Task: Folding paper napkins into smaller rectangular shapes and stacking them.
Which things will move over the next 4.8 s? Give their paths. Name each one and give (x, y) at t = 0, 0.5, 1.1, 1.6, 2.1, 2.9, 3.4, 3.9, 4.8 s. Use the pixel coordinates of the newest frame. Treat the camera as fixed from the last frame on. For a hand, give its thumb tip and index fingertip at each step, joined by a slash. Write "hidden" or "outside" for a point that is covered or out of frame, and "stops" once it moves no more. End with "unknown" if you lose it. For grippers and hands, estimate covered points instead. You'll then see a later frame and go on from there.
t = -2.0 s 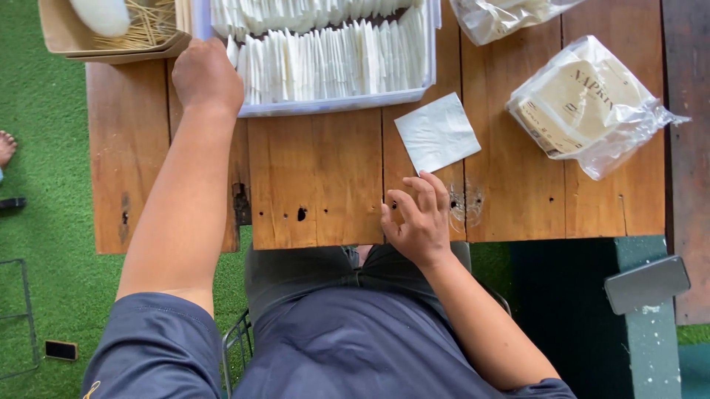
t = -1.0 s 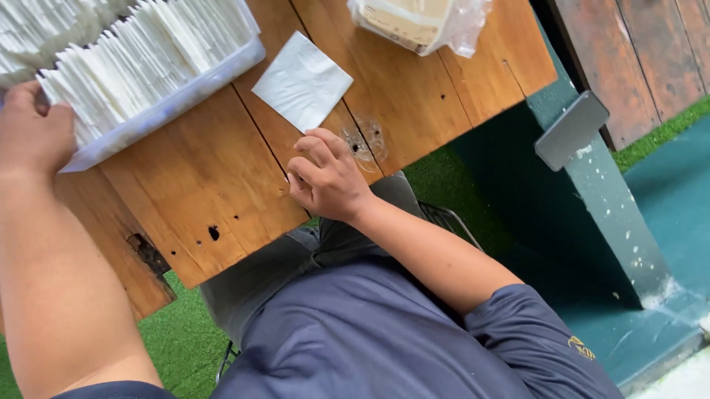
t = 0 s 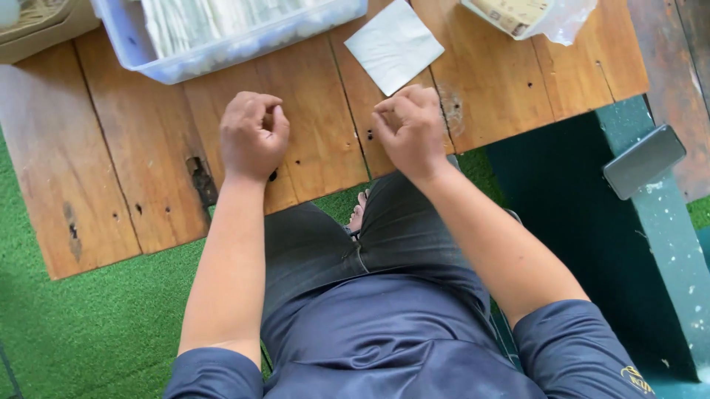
white paper napkin: (394, 47) (395, 47) (381, 53) (312, 97) (313, 98) (313, 97) (314, 99) stops
left hand: (276, 108)/(279, 102) (278, 113)/(279, 110) (287, 116)/(282, 106) (295, 118)/(295, 120) (290, 112)/(290, 120) (287, 112)/(289, 120) (288, 115)/(289, 120) (308, 132)/(291, 114) (298, 130)/(297, 127)
right hand: (377, 114)/(378, 110) (389, 93)/(395, 96) (379, 82)/(383, 84) (322, 117)/(320, 111) (352, 118)/(352, 115) (352, 122)/(356, 123) (354, 119)/(357, 122) (356, 113)/(360, 116) (349, 122)/(351, 105)

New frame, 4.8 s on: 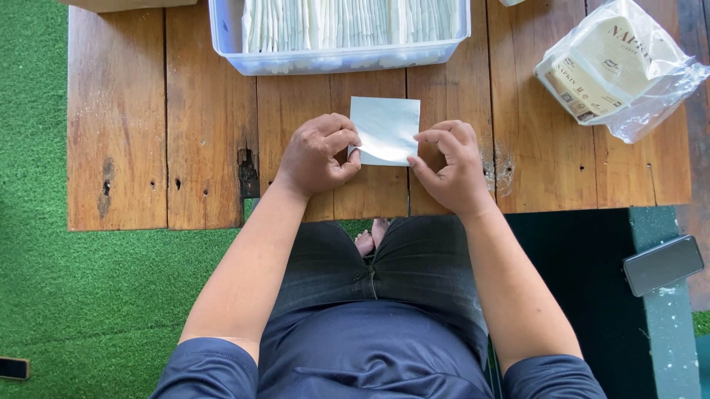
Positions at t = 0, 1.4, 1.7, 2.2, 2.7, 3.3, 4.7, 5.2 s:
left hand: (357, 150)/(358, 147) (357, 147)/(348, 147) stops
right hand: (410, 156)/(417, 141) (413, 138)/(415, 138) (411, 135)/(418, 135) stops

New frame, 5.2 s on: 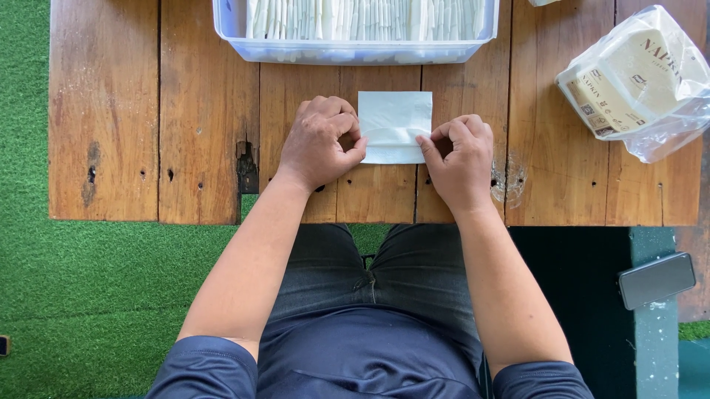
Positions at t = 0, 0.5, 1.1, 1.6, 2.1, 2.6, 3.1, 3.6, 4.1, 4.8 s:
white paper napkin: (395, 127) (395, 128) (394, 125) (396, 127) (397, 128) (397, 128) (396, 127) (395, 123) (400, 91) (387, 142)
left hand: (360, 140)/(351, 144) (386, 162)/(389, 141) (414, 211)/(402, 149) (412, 219)/(401, 149) (403, 219)/(396, 149) (404, 219)/(388, 142) (405, 213)/(381, 142) (405, 214)/(382, 144) (379, 193)/(348, 129) (369, 180)/(373, 162)
right hand: (421, 135)/(436, 142) (421, 136)/(437, 141) (422, 134)/(436, 138) (385, 188)/(405, 133) (402, 188)/(430, 131) (391, 190)/(417, 127) (425, 146)/(443, 128) (417, 131)/(429, 124) (418, 121)/(418, 102) (401, 170)/(403, 166)

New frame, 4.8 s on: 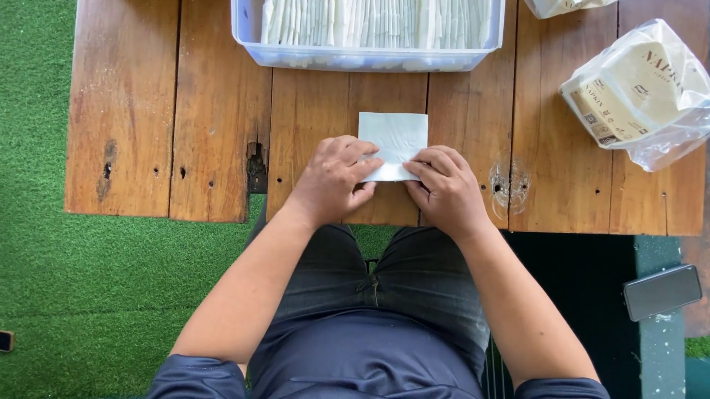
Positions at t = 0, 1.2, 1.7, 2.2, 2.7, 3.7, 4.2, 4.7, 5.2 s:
white paper napkin: (393, 146) (393, 137) (391, 136) (390, 135) (390, 134) (390, 135) (389, 131) (390, 124) (392, 122)
left hand: (374, 183)/(378, 166) (373, 157)/(358, 153) (368, 153)/(353, 155) (368, 153)/(355, 149) (361, 152)/(355, 139) (367, 165)/(359, 140) (359, 156)/(359, 140) (365, 126)/(353, 132) (365, 120)/(350, 132)
right hand: (406, 174)/(408, 170) (409, 149)/(418, 153) (409, 146)/(423, 151) (409, 144)/(425, 152) (408, 146)/(427, 146) (403, 155)/(412, 138) (410, 147)/(412, 139) (417, 121)/(432, 130) (408, 127)/(425, 111)

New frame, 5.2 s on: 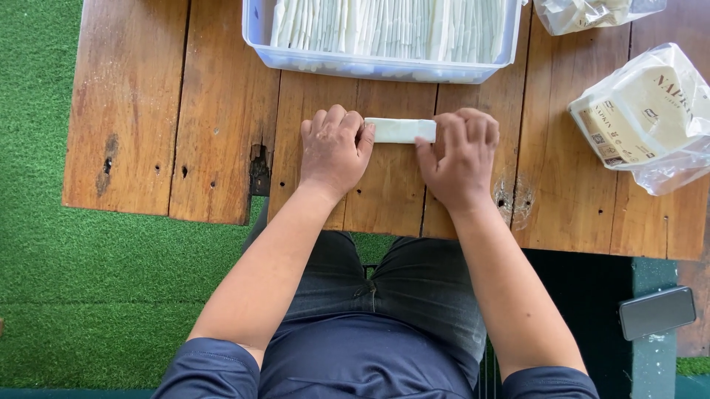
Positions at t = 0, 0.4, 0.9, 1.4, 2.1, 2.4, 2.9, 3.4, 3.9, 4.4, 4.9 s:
white paper napkin: (399, 131) (397, 131) (400, 130) (395, 130) (400, 131) (402, 131) (402, 130) (403, 129) (394, 132) (383, 113) (377, 136)
left hand: (372, 127)/(356, 138) (371, 130)/(355, 137) (398, 166)/(399, 120) (384, 164)/(362, 111) (393, 182)/(394, 129) (393, 182)/(394, 128) (393, 182)/(394, 128) (393, 182)/(394, 128) (391, 177)/(388, 119) (371, 156)/(344, 94) (373, 152)/(373, 145)
right hand: (415, 137)/(433, 122) (396, 162)/(403, 130) (402, 161)/(401, 127) (406, 152)/(402, 130) (414, 149)/(409, 137) (415, 152)/(411, 142) (429, 141)/(427, 140) (429, 143)/(432, 148) (408, 141)/(402, 121) (389, 123)/(393, 117) (384, 145)/(387, 141)

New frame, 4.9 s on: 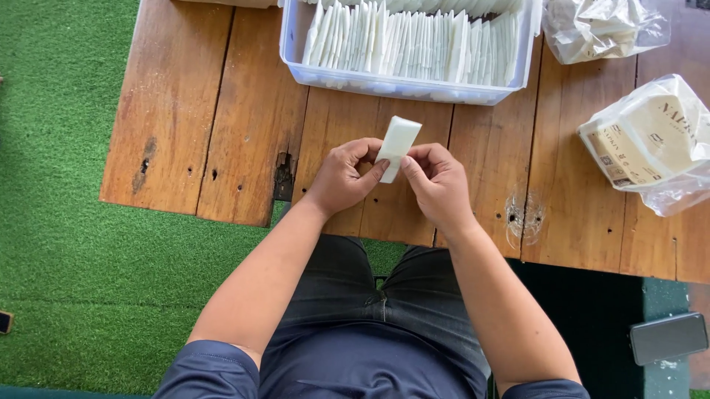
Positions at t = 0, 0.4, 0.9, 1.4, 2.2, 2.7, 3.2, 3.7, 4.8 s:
white paper napkin: (397, 149) (410, 172) (411, 200) (405, 202) (409, 200) (413, 198) (413, 202) (417, 203) (420, 202)
left hand: (392, 163)/(393, 156) (398, 185)/(404, 174) (395, 185)/(401, 170) (393, 190)/(399, 189) (397, 196)/(400, 192) (395, 195)/(396, 189) (397, 196)/(398, 191) (408, 201)/(402, 199) (420, 199)/(419, 196)
right hand: (403, 157)/(405, 153) (416, 175)/(423, 144) (412, 203)/(419, 183) (412, 216)/(414, 211) (417, 208)/(424, 206) (411, 201)/(439, 185) (430, 210)/(442, 205) (430, 203)/(446, 195) (432, 200)/(450, 194)

